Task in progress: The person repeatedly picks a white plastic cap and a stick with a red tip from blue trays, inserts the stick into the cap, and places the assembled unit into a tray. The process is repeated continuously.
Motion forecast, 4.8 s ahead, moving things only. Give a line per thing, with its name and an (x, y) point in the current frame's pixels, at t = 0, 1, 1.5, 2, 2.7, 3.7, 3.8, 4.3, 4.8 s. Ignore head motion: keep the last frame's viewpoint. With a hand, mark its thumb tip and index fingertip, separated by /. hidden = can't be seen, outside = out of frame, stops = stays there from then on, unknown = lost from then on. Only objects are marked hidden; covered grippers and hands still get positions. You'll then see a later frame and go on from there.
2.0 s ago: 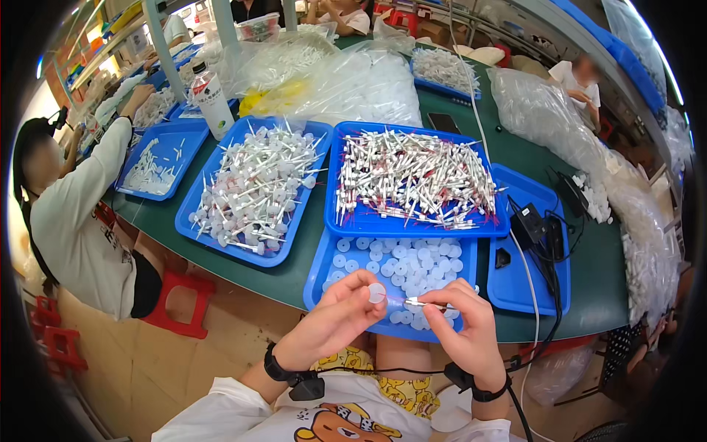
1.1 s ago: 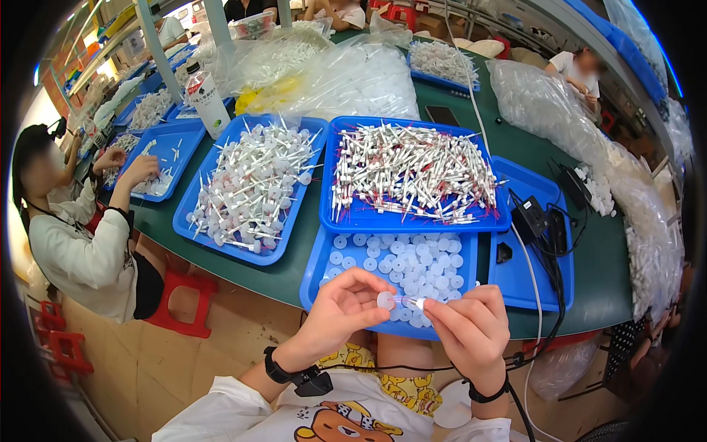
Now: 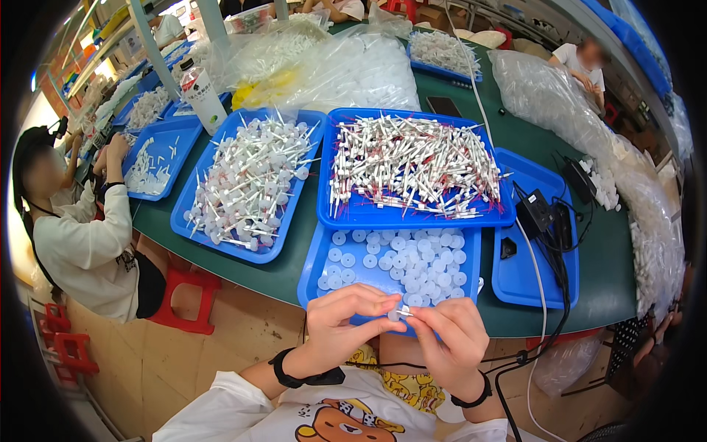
white round plastic cap: (394, 314) (185, 211) hidden hidden hidden hidden hidden hidden hidden
white stick with red tip: (409, 313) (198, 209) hidden hidden hidden hidden hidden hidden hidden
white round plastic cap: hidden hidden hidden hidden (374, 285) (402, 307) (402, 308) (395, 323) (389, 319)
white stick with red tip: hidden hidden hidden hidden (432, 294) (415, 312) (414, 313) (408, 325) (399, 321)
left hand: (399, 324)/(389, 308) (190, 214)/(181, 197) (322, 272)/(332, 260) (377, 312)/(388, 301) (373, 301)/(378, 271) (396, 317)/(408, 291) (395, 322)/(405, 291) (393, 334)/(394, 316) (386, 328)/(387, 312)
right hand: (410, 320)/(416, 308) (412, 332)/(410, 319) (427, 309)/(427, 300) (432, 215)/(434, 210) (433, 305)/(433, 290) (413, 326)/(419, 304) (408, 327)/(417, 304) (410, 337)/(413, 315) (398, 329)/(399, 314)

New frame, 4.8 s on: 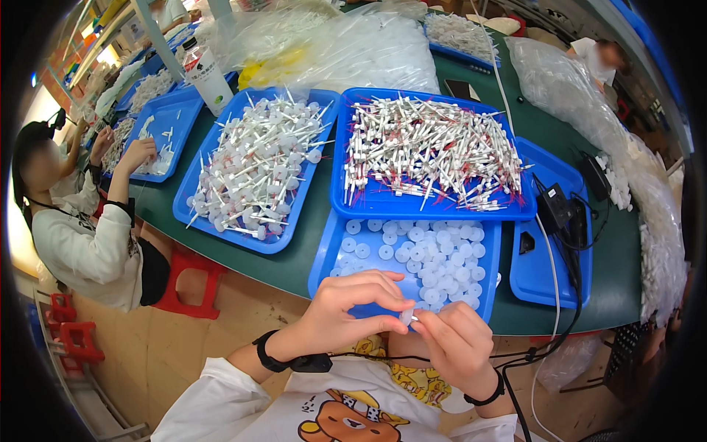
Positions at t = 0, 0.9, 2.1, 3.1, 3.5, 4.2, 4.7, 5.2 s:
white round plastic cap: hidden hidden hidden (380, 266) (379, 277) (403, 307) stops
white stick with red tip: hidden hidden hidden (412, 174) (425, 212) (448, 322) (457, 308) (443, 326)
left hand: (403, 326)/(405, 310) (316, 248)/(315, 233) (367, 262)/(369, 256) (382, 278)/(383, 255) (374, 292)/(377, 262) (394, 315)/(402, 290) (394, 324)/(407, 291) (396, 323)/(406, 292)
right hand: (414, 327)/(417, 313) (470, 265)/(474, 259) (413, 202)/(415, 194) (415, 183)/(416, 171) (432, 233)/(428, 213) (448, 330)/(446, 314) (458, 319)/(464, 303) (457, 352)/(452, 319)

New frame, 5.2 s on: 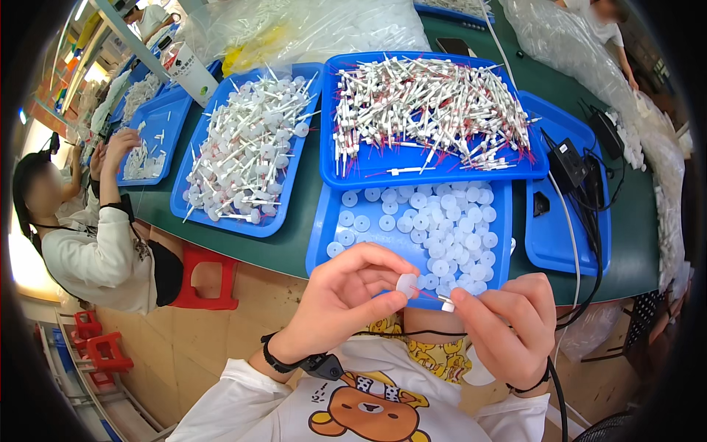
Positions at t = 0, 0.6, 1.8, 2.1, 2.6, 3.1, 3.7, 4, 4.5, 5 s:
white round plastic cap: (408, 285) (421, 306) (269, 253) (175, 180) hidden hidden hidden hidden hidden hidden
white stick with red tip: (450, 303) (435, 316) (292, 245) hidden hidden hidden hidden hidden hidden hidden
left hand: (397, 301)/(405, 266) (412, 321)/(422, 295) (280, 265)/(272, 251) (192, 191)/(172, 176) (407, 254)/(402, 213) (428, 261)/(426, 224) (415, 250)/(411, 227) (417, 247)/(415, 232) (421, 253)/(422, 237) (415, 251)/(421, 229)
right hand: (467, 331)/(458, 295) (442, 324)/(447, 301) (407, 330)/(405, 314) (400, 338)/(393, 329) (463, 262)/(474, 235) (439, 249)/(445, 227) (445, 242)/(454, 220) (487, 225)/(495, 211) (494, 155)/(493, 154) (503, 163)/(503, 156)

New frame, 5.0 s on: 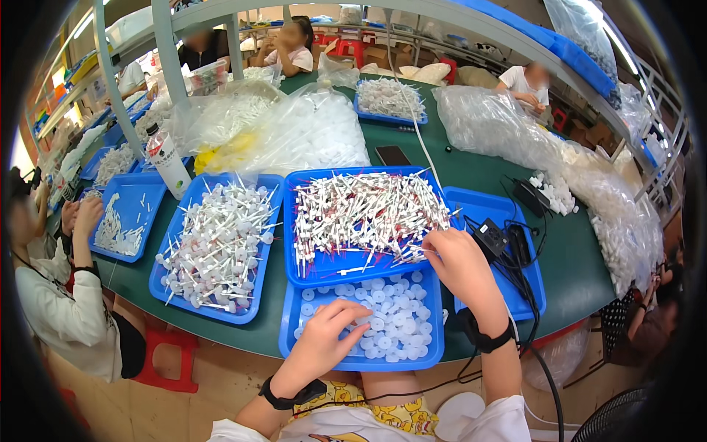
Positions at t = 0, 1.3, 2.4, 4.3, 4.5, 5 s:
white round plastic cap: hidden (359, 317) (361, 317) (371, 351) stops
white stick with red tip: hidden (403, 323) (396, 326) (381, 353) (389, 349) (388, 353)
left hand: (365, 329)/(368, 312) (361, 327)/(361, 306) (361, 328)/(359, 306) (365, 358)/(369, 341) (369, 358)/(373, 342) (369, 361)/(374, 346)
right hand: (429, 253)/(429, 248) (413, 334)/(409, 320) (410, 337)/(404, 322) (384, 358)/(384, 343) (389, 356)/(392, 337) (393, 357)/(396, 347)

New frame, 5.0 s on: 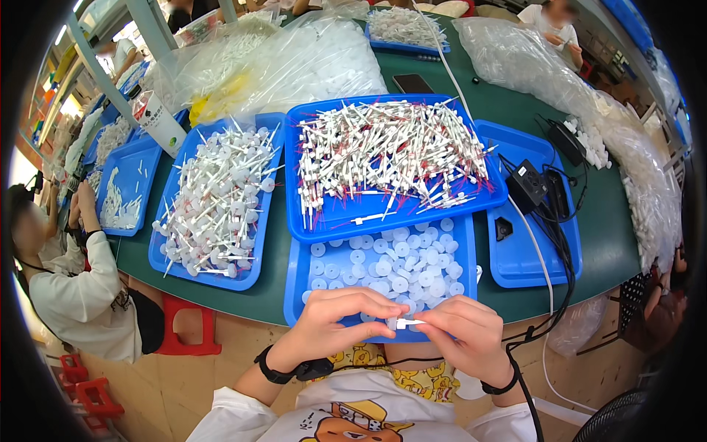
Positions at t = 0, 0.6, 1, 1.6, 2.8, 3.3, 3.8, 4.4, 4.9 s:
white round plastic cap: (392, 323) (382, 316) (186, 227) hidden hidden hidden hidden hidden hidden
white stick with red tip: (411, 323) (409, 316) (200, 223) hidden hidden hidden hidden hidden hidden
white round plastic cap: hidden hidden hidden hidden hidden (379, 286) (377, 312) (399, 328) (398, 330)
white stick with red tip: hidden hidden hidden hidden (459, 198) (456, 320) (465, 314) (462, 312) (465, 324)
left hand: (388, 331)/(395, 314) (379, 327)/(381, 305) (194, 238)/(177, 222) (343, 312)/(344, 288) (382, 295)/(382, 272) (381, 298)/(379, 281) (387, 323)/(377, 296) (389, 332)/(396, 315) (388, 335)/(393, 316)
right hand: (418, 327)/(422, 316) (429, 333)/(433, 305) (453, 329)/(453, 311) (546, 243)/(550, 238) (456, 210)/(458, 201) (439, 326)/(442, 311) (449, 319)/(452, 306) (443, 319)/(448, 304) (442, 329)/(452, 314)

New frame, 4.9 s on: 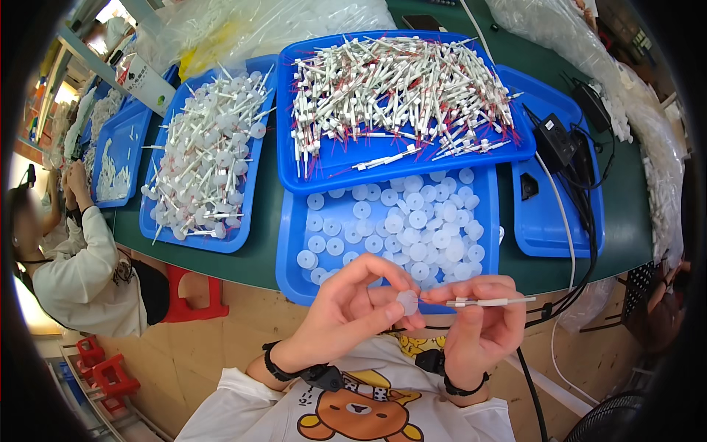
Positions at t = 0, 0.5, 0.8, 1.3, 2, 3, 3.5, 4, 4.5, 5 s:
white round plastic cap: (407, 303) (409, 300) (412, 305) (414, 307) (413, 330) (263, 263) (159, 210) hidden hidden hidden
white stick with red tip: (486, 302) (479, 303) (483, 299) (469, 308) (455, 337) (285, 252) hidden hidden hidden hidden
white round plastic cap: hidden hidden hidden hidden hidden hidden hidden hidden (335, 246) (365, 283)
left hand: (395, 309)/(401, 286) (399, 308)/(407, 283) (400, 311)/(408, 288) (402, 310)/(411, 290) (411, 353)/(403, 326) (262, 273)/(243, 252) (158, 222)/(146, 211) (321, 263)/(332, 232) (320, 277)/(328, 255) (371, 301)/(371, 281)
right hand: (458, 305)/(472, 288) (453, 307)/(463, 291) (456, 304)/(468, 289) (435, 310)/(451, 295) (411, 341)/(428, 325) (428, 316)/(444, 286) (411, 321)/(407, 318) (429, 316)/(427, 306) (454, 195)/(443, 185) (421, 149)/(414, 146)

